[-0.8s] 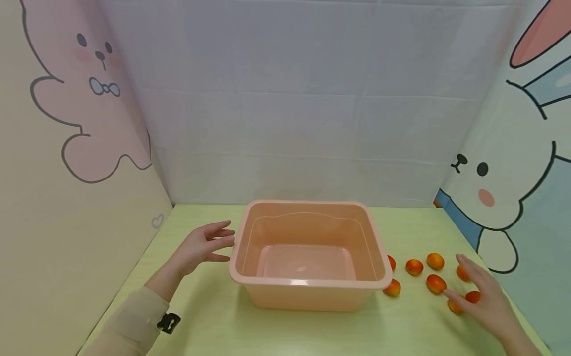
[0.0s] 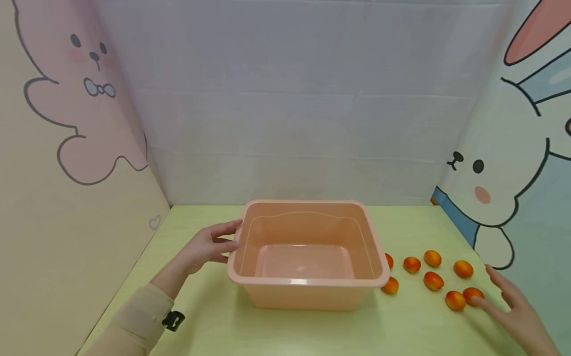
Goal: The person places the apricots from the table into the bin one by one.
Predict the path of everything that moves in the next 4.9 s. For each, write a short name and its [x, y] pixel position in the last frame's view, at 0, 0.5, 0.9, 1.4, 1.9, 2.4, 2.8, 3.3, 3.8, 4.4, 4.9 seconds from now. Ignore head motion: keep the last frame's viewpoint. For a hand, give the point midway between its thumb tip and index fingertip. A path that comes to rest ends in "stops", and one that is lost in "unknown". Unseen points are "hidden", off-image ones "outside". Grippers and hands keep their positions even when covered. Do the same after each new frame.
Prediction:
orange-red apricot: [473, 296] [473, 296] [473, 296] [474, 296] [481, 291] [469, 268] [435, 234] [390, 203] [338, 186] [289, 211] [275, 229]
right hand: [479, 276] [475, 283] [472, 287] [467, 291] [475, 288] [464, 265] [431, 233] [386, 202] [337, 187] [287, 211] [272, 231]

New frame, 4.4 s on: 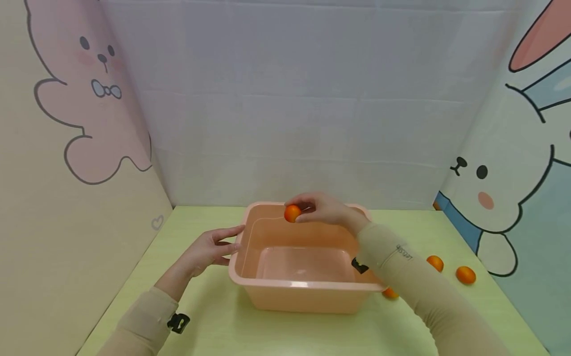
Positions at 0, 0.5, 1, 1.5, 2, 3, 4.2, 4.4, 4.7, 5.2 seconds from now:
orange-red apricot: [293, 214] [278, 231] [277, 242] [265, 273] stops
right hand: [290, 214] [274, 233] [274, 245] [275, 244] [283, 221] [349, 212] [427, 250] [439, 257] [451, 270] [454, 286]

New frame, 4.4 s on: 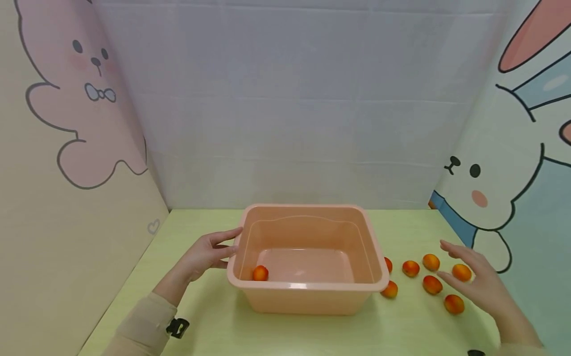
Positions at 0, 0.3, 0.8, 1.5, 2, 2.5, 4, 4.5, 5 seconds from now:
orange-red apricot: [454, 305] [454, 305] [454, 305] [454, 305] [455, 304] [459, 302] [410, 216] [376, 189] [338, 184]
right hand: [436, 255] [447, 268] [451, 283] [450, 296] [449, 299] [453, 298] [405, 215] [372, 190] [333, 185]

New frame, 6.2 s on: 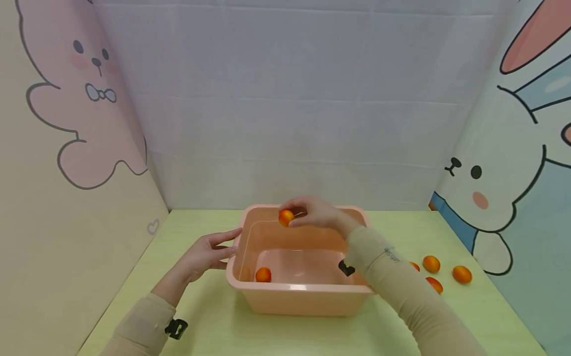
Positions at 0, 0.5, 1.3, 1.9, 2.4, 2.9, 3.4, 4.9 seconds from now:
orange-red apricot: [286, 218] [286, 233] [300, 255] stops
right hand: [282, 219] [283, 235] [285, 238] [287, 213] [310, 203] [344, 206] [387, 215] [458, 246]

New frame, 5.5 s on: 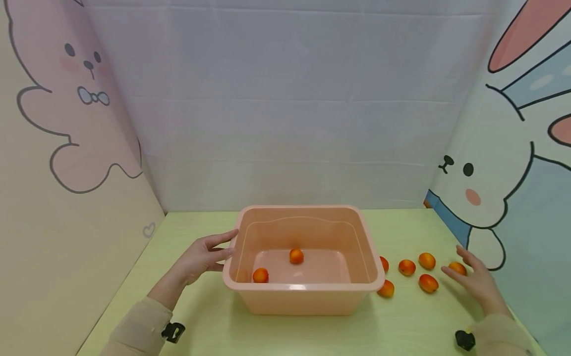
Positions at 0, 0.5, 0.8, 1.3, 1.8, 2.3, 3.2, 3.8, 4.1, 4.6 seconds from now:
yellow-orange apricot: [457, 270] [457, 270] [457, 270] [457, 270] [458, 266] [444, 248] [401, 199] [351, 172] [321, 177] [291, 195]
right hand: [450, 255] [451, 262] [453, 264] [454, 265] [455, 261] [440, 246] [397, 199] [348, 174] [319, 179] [288, 197]

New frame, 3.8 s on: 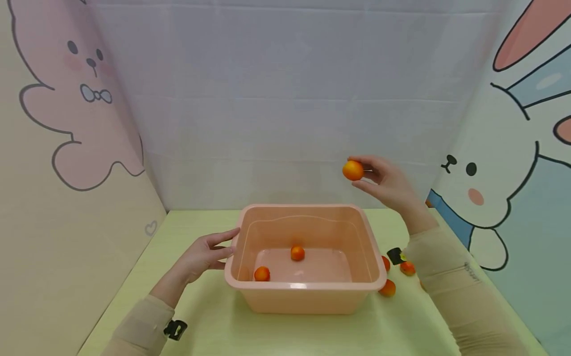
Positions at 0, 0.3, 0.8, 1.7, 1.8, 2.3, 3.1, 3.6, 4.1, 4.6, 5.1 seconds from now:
yellow-orange apricot: [353, 170] [324, 175] [293, 194] [280, 226] [278, 230] [281, 238] hidden hidden hidden hidden hidden
right hand: [350, 173] [321, 177] [290, 196] [276, 228] [276, 231] [278, 239] [278, 227] [299, 200] [331, 190] [355, 197] [374, 211]

